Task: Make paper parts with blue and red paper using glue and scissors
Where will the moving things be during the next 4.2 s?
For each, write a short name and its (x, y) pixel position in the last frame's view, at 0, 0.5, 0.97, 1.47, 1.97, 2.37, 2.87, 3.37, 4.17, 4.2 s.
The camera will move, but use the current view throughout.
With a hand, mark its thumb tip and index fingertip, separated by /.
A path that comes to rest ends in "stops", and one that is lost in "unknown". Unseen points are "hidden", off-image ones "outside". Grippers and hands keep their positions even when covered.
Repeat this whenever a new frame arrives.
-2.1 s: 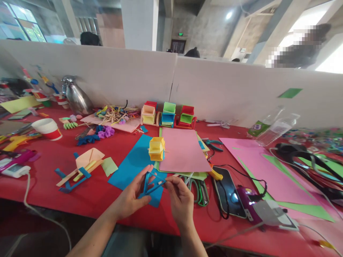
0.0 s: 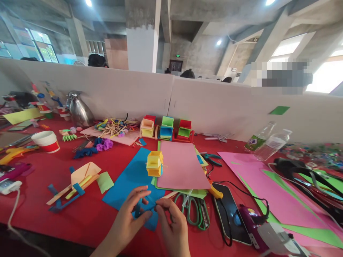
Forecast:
folded blue paper strip frame: (145, 208) (142, 213) (143, 211) (129, 199) (130, 198) (129, 197) (141, 203) (144, 208) (137, 199) (137, 199)
yellow hot glue gun: (215, 191) (215, 191) (215, 191) (215, 191) (211, 180) (234, 169) (172, 192) (169, 194) (161, 222) (161, 222)
left hand: (151, 210)/(152, 194) (149, 213)/(151, 199) (148, 212)/(152, 200) (135, 196)/(137, 190) (135, 198)/(137, 190) (128, 192)/(134, 189) (146, 206)/(147, 198) (152, 210)/(155, 201) (145, 200)/(145, 193) (145, 201)/(145, 193)
right hand: (159, 208)/(155, 207) (157, 209)/(153, 211) (157, 210)/(151, 210) (192, 201)/(190, 195) (213, 187)/(210, 182) (238, 186)/(244, 170) (157, 203)/(161, 191) (156, 203)/(157, 196) (157, 228)/(158, 235) (157, 228)/(158, 235)

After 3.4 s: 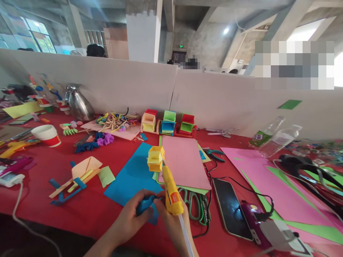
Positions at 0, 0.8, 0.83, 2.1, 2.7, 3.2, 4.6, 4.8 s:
folded blue paper strip frame: (146, 203) (139, 194) (139, 194) (139, 196) (138, 196) (136, 197) (143, 200) (145, 201)
yellow hot glue gun: (171, 191) (163, 218) (163, 218) (162, 220) (162, 221) (163, 221) (183, 190) (183, 190)
left hand: (154, 206)/(156, 197) (146, 196)/(146, 188) (146, 196)/(146, 188) (145, 198)/(145, 187) (143, 199)/(143, 186) (143, 198)/(144, 186) (146, 202)/(145, 198) (141, 196)/(146, 196)
right hand: (157, 199)/(159, 192) (158, 223)/(159, 230) (158, 223)/(159, 230) (159, 226)/(160, 231) (159, 226)/(160, 231) (159, 225)/(160, 232) (151, 194)/(146, 192) (152, 196)/(146, 193)

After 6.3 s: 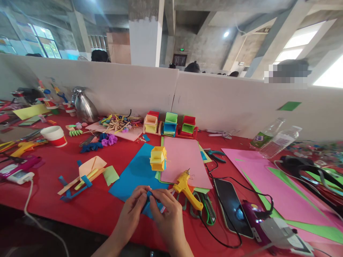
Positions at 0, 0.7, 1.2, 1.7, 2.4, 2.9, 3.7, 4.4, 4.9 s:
folded blue paper strip frame: (148, 198) (147, 201) (148, 201) (149, 203) (148, 202) (146, 202) (139, 191) (136, 190) (135, 189)
yellow hot glue gun: (185, 187) (185, 187) (185, 187) (185, 187) (185, 187) (185, 187) (181, 182) (180, 211) (184, 187)
left hand: (147, 193)/(151, 192) (147, 197)/(147, 198) (147, 197)/(147, 200) (149, 199)/(149, 202) (147, 196)/(148, 198) (145, 196)/(147, 197) (140, 193)/(143, 185) (141, 189)/(139, 180) (140, 189)/(140, 182)
right hand: (153, 198)/(147, 195) (152, 201)/(146, 196) (153, 200)/(146, 195) (155, 202)/(149, 205) (154, 199)/(149, 202) (153, 197)/(147, 201) (188, 194)/(186, 182) (170, 214)/(168, 207) (183, 194)/(186, 190)

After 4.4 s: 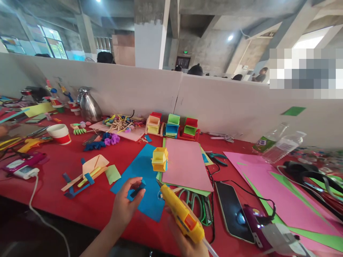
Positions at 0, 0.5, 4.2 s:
yellow hot glue gun: (181, 212) (185, 189) (188, 226)
left hand: (143, 189)/(141, 180) (141, 189)/(142, 182) (140, 194)/(134, 181)
right hand: (172, 215)/(169, 208) (184, 196)/(187, 192) (182, 221)/(185, 212)

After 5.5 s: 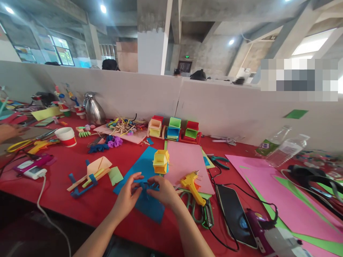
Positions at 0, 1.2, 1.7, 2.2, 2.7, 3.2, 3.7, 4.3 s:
folded blue paper strip frame: (145, 185) (150, 189) (151, 189) (151, 188) (150, 188) stops
left hand: (142, 187)/(142, 175) (151, 184)/(150, 186) (152, 185)/(151, 187) (151, 184)/(150, 188) stops
right hand: (149, 191)/(147, 182) (155, 189)/(152, 186) (155, 189)/(152, 187) (154, 188)/(153, 187) (153, 188)/(153, 185) (154, 188)/(151, 184) (157, 187)/(153, 182) (157, 178)/(156, 184)

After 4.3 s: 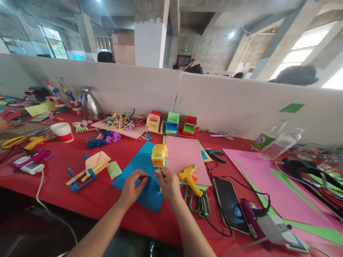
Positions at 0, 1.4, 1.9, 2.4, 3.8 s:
right hand: (156, 170)/(155, 177) (152, 177)/(151, 178) (154, 175)/(149, 172) (150, 179)/(148, 175) (152, 177)/(151, 178)

